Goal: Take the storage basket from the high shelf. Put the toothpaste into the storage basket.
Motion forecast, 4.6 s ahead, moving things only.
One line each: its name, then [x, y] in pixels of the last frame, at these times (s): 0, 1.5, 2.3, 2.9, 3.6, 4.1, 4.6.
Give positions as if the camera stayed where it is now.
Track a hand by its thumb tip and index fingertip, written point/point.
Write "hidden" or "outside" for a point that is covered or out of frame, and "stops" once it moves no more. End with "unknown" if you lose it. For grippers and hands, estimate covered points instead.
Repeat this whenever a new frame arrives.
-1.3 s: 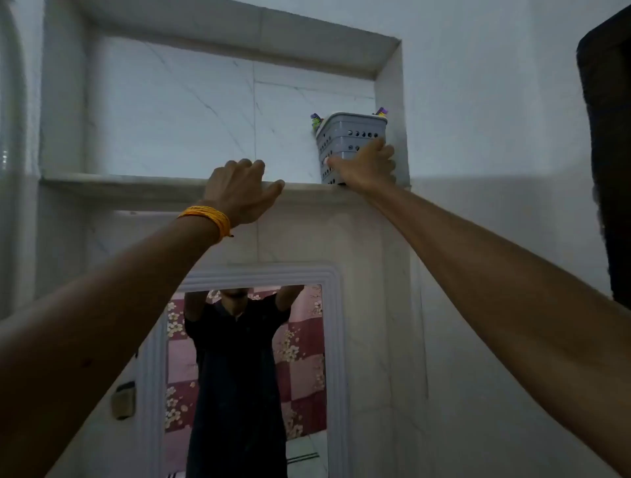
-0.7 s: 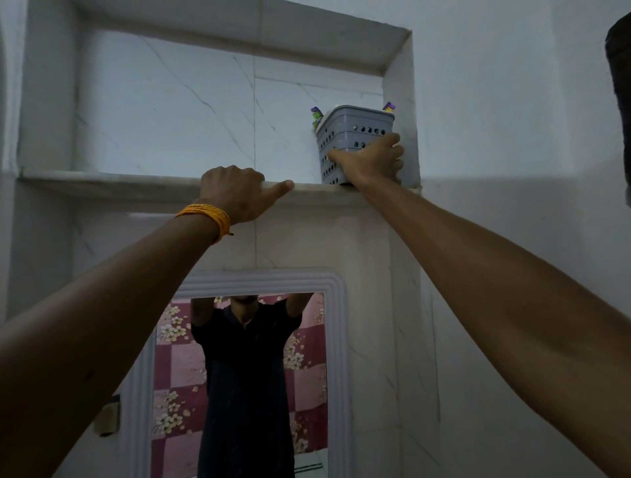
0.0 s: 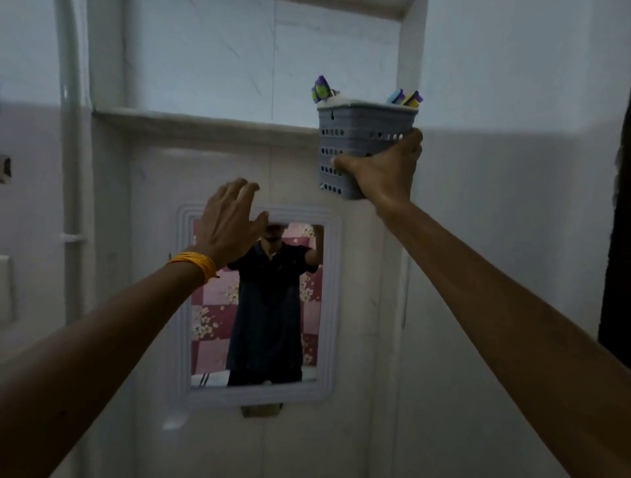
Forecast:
gray perforated storage basket: [364, 146] outside outside outside outside outside outside
left hand: [265, 215]/[253, 191] outside outside outside outside outside outside
right hand: [335, 160]/[398, 137] outside outside outside outside outside outside

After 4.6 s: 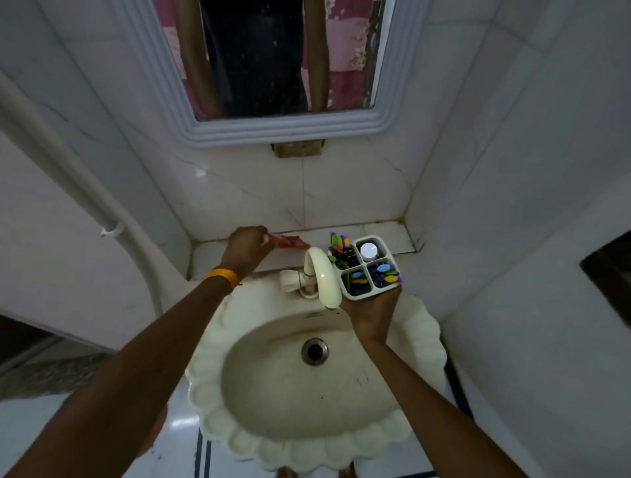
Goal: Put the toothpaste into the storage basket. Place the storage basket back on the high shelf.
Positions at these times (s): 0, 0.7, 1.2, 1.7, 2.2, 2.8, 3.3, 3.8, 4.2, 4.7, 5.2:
gray perforated storage basket: [366, 269] [363, 269] [368, 268] [371, 267] [367, 266] [370, 264] [362, 264] [390, 227] [458, 73] hidden hidden
red and purple tube with white cap: [369, 252] [366, 250] [367, 250] [367, 250] [364, 250] [363, 248] [361, 247] [398, 184] outside hidden hidden
red toothpaste tube with red cap: [282, 241] [383, 282] [394, 299] [398, 303] [392, 303] [371, 293] [359, 287] [412, 231] outside hidden hidden
left hand: [274, 243]/[267, 243] [365, 236]/[342, 234] [366, 253]/[351, 259] [368, 259]/[356, 259] [368, 269]/[350, 267] [363, 273]/[359, 260] [347, 235]/[332, 217] [288, 183]/[274, 161] outside unknown
right hand: [333, 295]/[376, 259] [332, 298]/[377, 271] [333, 295]/[381, 269] [331, 294]/[378, 270] [331, 293]/[376, 269] [345, 283]/[377, 272] [330, 292]/[375, 269] [364, 246]/[417, 217] [414, 81]/[517, 38] unknown

